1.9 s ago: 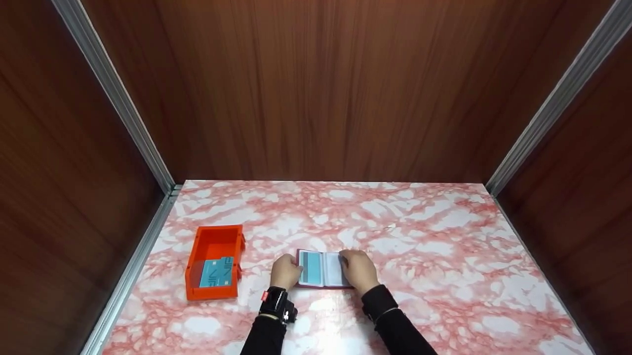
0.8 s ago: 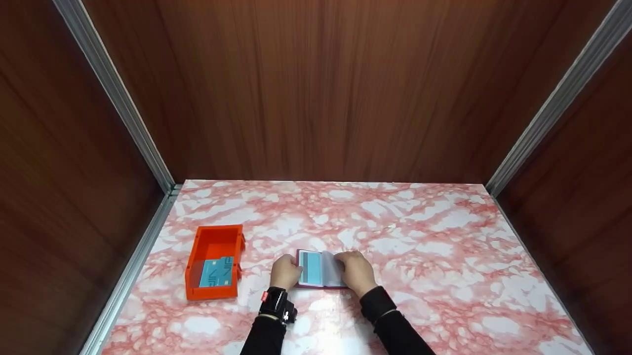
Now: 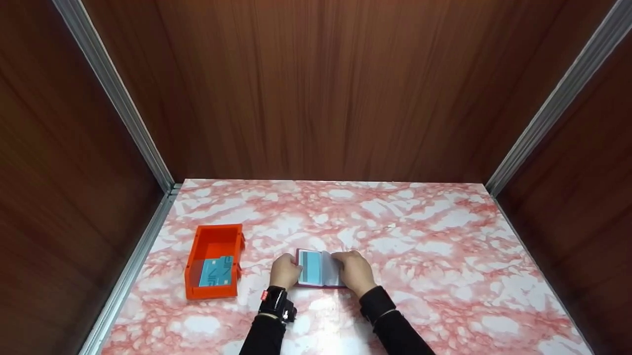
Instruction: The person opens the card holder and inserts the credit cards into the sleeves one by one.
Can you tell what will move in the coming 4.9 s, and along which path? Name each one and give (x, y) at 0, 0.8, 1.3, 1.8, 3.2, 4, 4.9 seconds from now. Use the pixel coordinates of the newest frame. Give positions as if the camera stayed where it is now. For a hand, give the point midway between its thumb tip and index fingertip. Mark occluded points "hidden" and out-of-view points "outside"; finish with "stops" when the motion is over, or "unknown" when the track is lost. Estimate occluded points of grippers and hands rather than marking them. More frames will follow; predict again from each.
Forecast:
left hand: (304, 263) (304, 263) (304, 263) (304, 264) (305, 260) (320, 277) (318, 274)
right hand: (341, 257) (341, 255) (342, 255) (337, 257) (330, 262) (330, 260) (337, 244)

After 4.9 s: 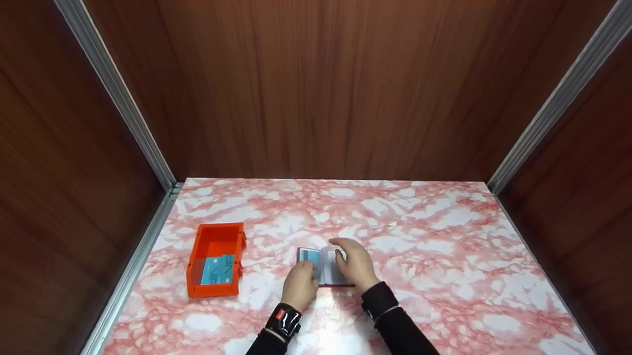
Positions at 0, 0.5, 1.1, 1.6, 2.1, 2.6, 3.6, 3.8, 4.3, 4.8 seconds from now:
left hand: (319, 273) (311, 266) (307, 268) (305, 269) (305, 270) (305, 270) (271, 228) (259, 225) (242, 229) (230, 239)
right hand: (338, 243) (343, 246) (346, 255) stops

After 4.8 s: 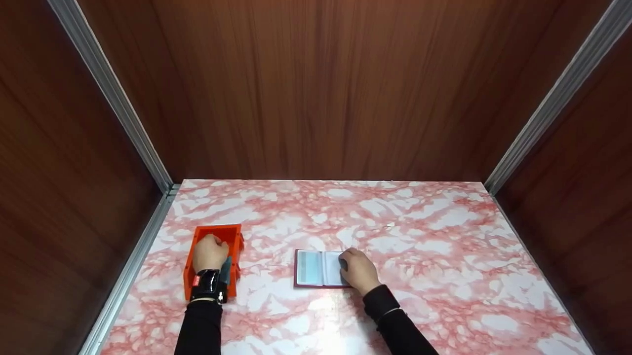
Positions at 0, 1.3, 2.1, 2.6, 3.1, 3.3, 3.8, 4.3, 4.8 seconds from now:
teal credit card: hidden (228, 269) (228, 269) (226, 267) (225, 265) (224, 263) (221, 254) (221, 240) (239, 232)
left hand: (228, 241) (228, 259) (229, 258) (226, 259) (222, 255) (221, 252) (217, 243) (217, 226) (236, 217)

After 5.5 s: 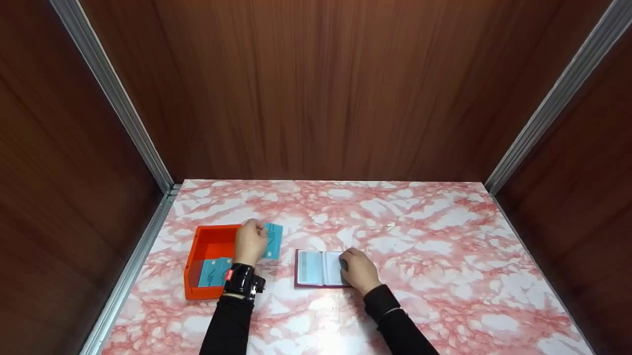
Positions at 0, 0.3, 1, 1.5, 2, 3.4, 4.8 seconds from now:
teal credit card: (272, 242) (283, 246) (304, 257) (316, 258) (320, 259) (329, 258) (329, 264)
left hand: (269, 226) (281, 232) (301, 242) (312, 244) (316, 245) (301, 253) (303, 261)
right hand: (347, 261) (347, 261) (337, 247) (333, 248) (333, 249) (343, 249) (341, 252)

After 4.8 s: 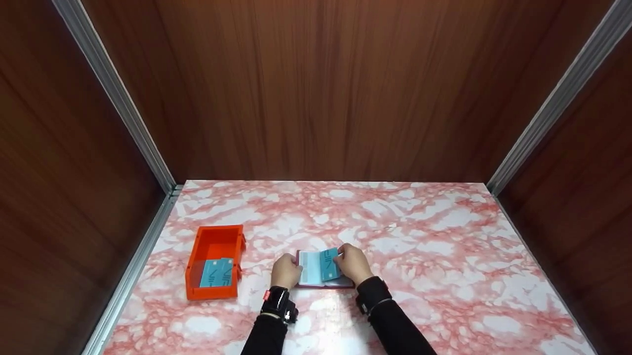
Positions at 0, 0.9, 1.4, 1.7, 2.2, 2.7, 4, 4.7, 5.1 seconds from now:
teal credit card: (330, 264) (325, 266) (319, 268) (315, 267) stops
right hand: (342, 253) (338, 255) (334, 258) (331, 258) (328, 257) (327, 258) (343, 253) (347, 258) (348, 259)

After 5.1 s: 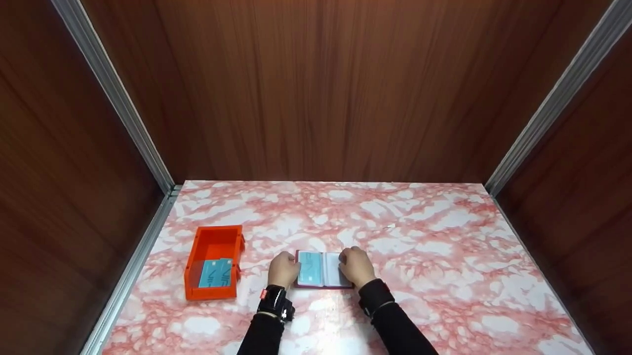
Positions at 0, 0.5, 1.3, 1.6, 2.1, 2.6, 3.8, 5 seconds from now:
left hand: (302, 258) (297, 253) (265, 232) (265, 233) (279, 243) (295, 258) (302, 264) (302, 264)
right hand: (347, 259) (346, 259) (346, 258) (347, 258) (345, 257) (345, 258) (339, 259) (326, 263)

